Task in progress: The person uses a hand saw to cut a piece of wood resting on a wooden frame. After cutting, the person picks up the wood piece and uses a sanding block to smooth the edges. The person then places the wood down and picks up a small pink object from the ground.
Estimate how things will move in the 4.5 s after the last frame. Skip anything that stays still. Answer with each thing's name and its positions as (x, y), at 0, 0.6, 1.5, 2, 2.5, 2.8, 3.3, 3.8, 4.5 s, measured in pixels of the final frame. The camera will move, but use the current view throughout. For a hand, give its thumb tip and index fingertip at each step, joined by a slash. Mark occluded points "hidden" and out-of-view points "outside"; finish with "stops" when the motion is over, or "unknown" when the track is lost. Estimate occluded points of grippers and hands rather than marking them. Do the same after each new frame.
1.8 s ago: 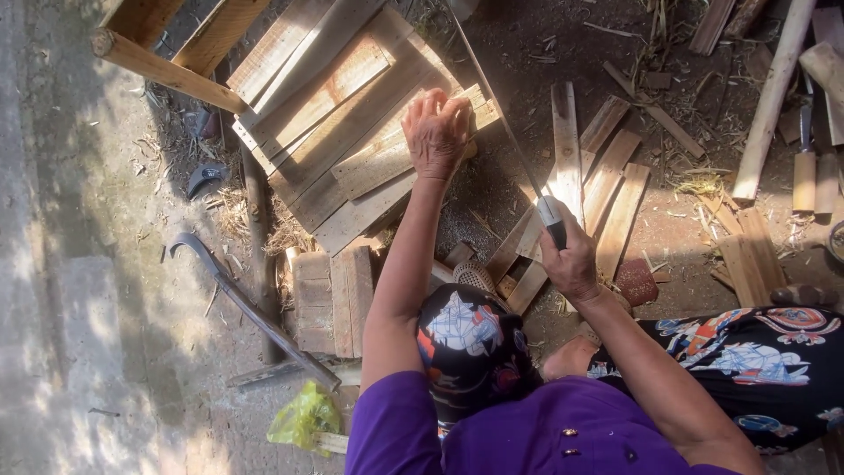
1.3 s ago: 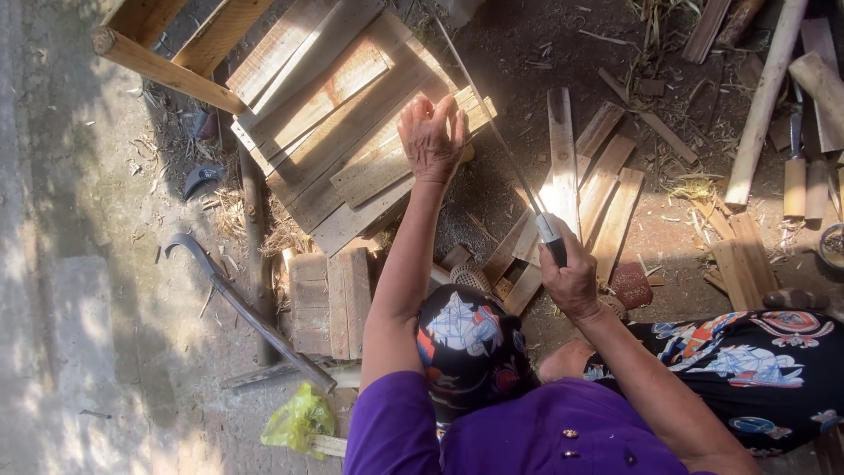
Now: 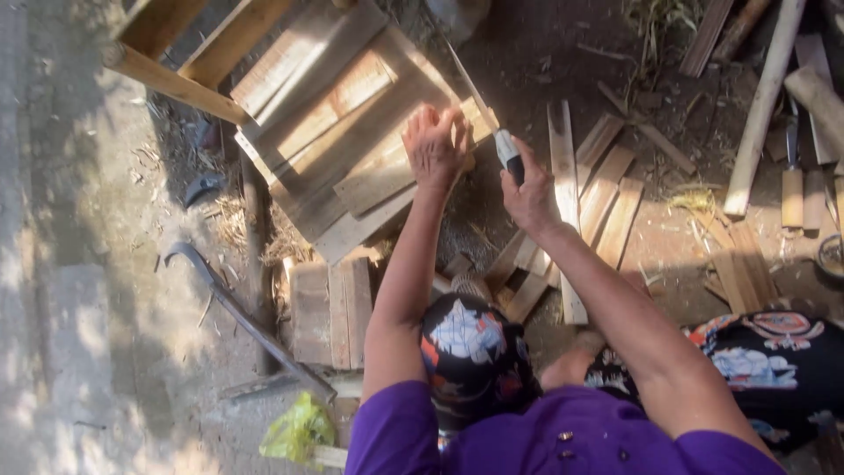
hand saw with black and white handle: (494, 127) (518, 164) (498, 144) (521, 177) (525, 196) (495, 137) (520, 175) (528, 208) (521, 180)
right hand: (509, 180)/(514, 145) (539, 235)/(553, 203) (514, 191)/(521, 153) (543, 246)/(557, 212) (549, 269)/(563, 232) (510, 185)/(515, 147) (546, 243)/(556, 210) (547, 269)/(557, 236) (544, 248)/(554, 215)

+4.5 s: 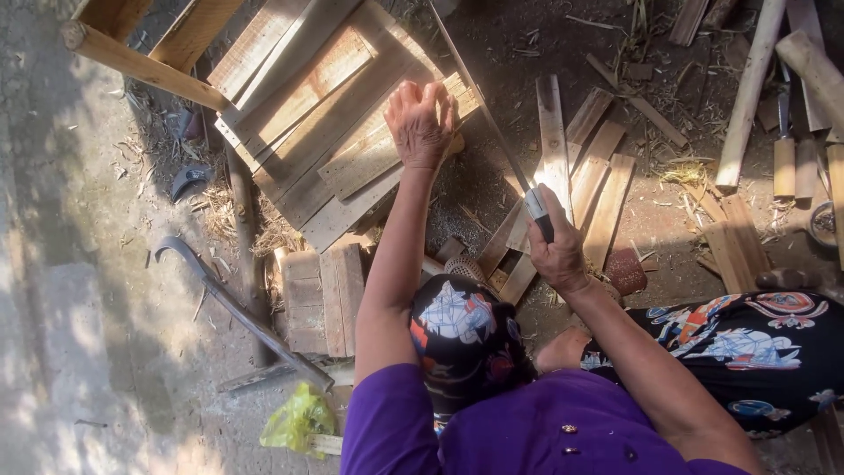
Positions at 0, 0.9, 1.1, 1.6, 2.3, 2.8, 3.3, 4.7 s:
hand saw with black and white handle: (509, 150) (482, 88) (483, 92) (511, 97) (530, 150) (518, 150) (506, 150) (492, 130)
left hand: (448, 95)/(437, 95) (450, 98)/(439, 99) (450, 99)/(439, 96) (460, 109)/(439, 90) (442, 123)/(449, 129) (455, 124)/(431, 93) (449, 106)/(443, 90) (455, 104)/(441, 94)
right hand: (532, 220)/(542, 186) (498, 143)/(506, 99) (500, 150)/(509, 104) (522, 163)/(541, 127) (545, 218)/(564, 185) (541, 212)/(554, 181) (529, 216)/(542, 183) (512, 191)/(523, 154)

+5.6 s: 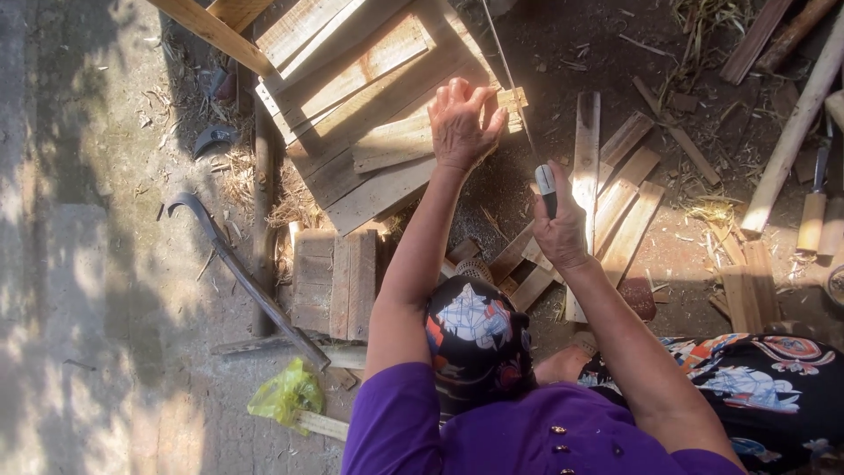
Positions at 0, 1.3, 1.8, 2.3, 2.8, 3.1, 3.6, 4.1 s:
hand saw with black and white handle: (527, 132) (559, 146) (546, 146) (544, 143) (528, 114) (540, 143) (539, 94) (555, 122)
left hand: (501, 107)/(487, 96) (487, 98)/(487, 93) (509, 101)/(491, 69) (512, 106)/(492, 69) (510, 112)/(490, 77) stops
right hand: (540, 196)/(550, 162) (561, 217)/(583, 186) (559, 213)/(575, 182) (560, 214)/(576, 180) (540, 172)/(549, 134) (553, 205)/(570, 166) (545, 169)/(560, 126) (561, 196)/(584, 156)

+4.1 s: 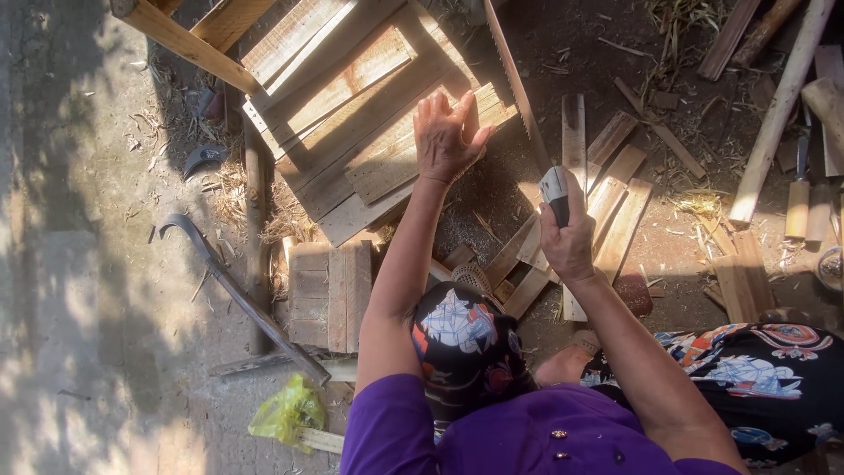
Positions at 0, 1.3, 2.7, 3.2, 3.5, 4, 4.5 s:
hand saw with black and white handle: (533, 132) (513, 125) (521, 153) (507, 128) (519, 160) (518, 125) (543, 138)
right hand: (544, 203)/(563, 163) (526, 183)/(535, 142) (538, 216)/(550, 180) (524, 188)/(529, 152) (536, 223)/(546, 189) (528, 188)/(540, 146) (548, 206)/(568, 167)

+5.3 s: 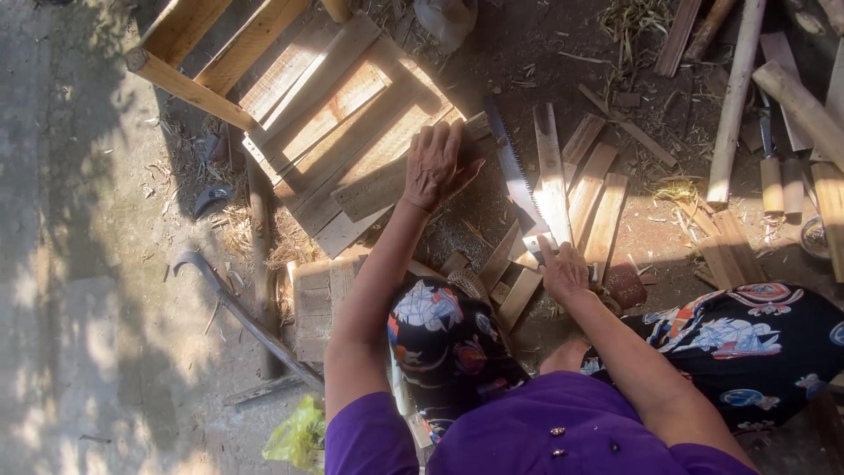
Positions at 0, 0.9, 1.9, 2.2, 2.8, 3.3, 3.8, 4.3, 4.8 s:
short pale wooden plank: (409, 172) (453, 207) (456, 199) (458, 199) (463, 119) (511, 160) (514, 159) (524, 163) (484, 135)
left hand: (477, 165)/(460, 119) (523, 185)/(530, 129) (523, 195)/(526, 122) (528, 201)/(531, 124) (513, 142)/(463, 79) (486, 204)/(405, 129) (382, 343)/(352, 337) (415, 246)/(334, 180) (543, 164)/(470, 98)
right hand: (541, 263)/(537, 234) (554, 174)/(548, 182) (566, 165)/(555, 173) (561, 175)/(553, 173) (584, 165)/(612, 125) (507, 231)/(501, 219) (528, 217)/(526, 209) (544, 205)/(535, 192) (596, 208)/(613, 194)

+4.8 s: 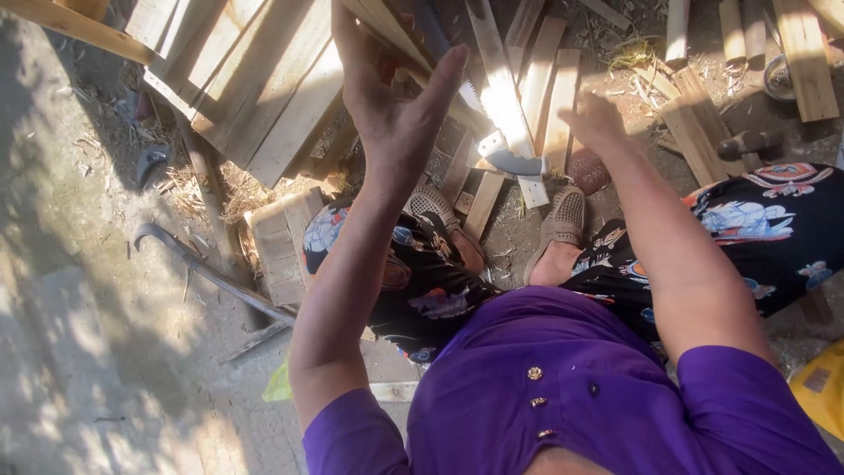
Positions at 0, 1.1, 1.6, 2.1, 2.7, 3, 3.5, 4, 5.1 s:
short pale wooden plank: (389, 33) (426, 98) (388, 90) (393, 85) (386, 77) (389, 89) (376, 83) (355, 83) (342, 81)
reddish-brown sandpaper piece: (588, 169) outside (527, 75) (468, 144) (444, 151) outside outside (473, 119) (510, 95)
left hand: (466, 59)/outside (469, 94)/(461, 11) (428, 71)/outside (428, 74)/outside (438, 88)/outside (426, 82)/(387, 5) (415, 74)/outside (395, 58)/outside (295, 45)/(324, 16)
right hand: (558, 119)/(575, 101) (523, 10)/outside (529, 100)/(517, 86) (491, 140)/(477, 126) (472, 160)/(451, 147) (498, 28)/(485, 1) (514, 56)/(501, 26) (483, 132)/(464, 120) (525, 100)/(518, 86)

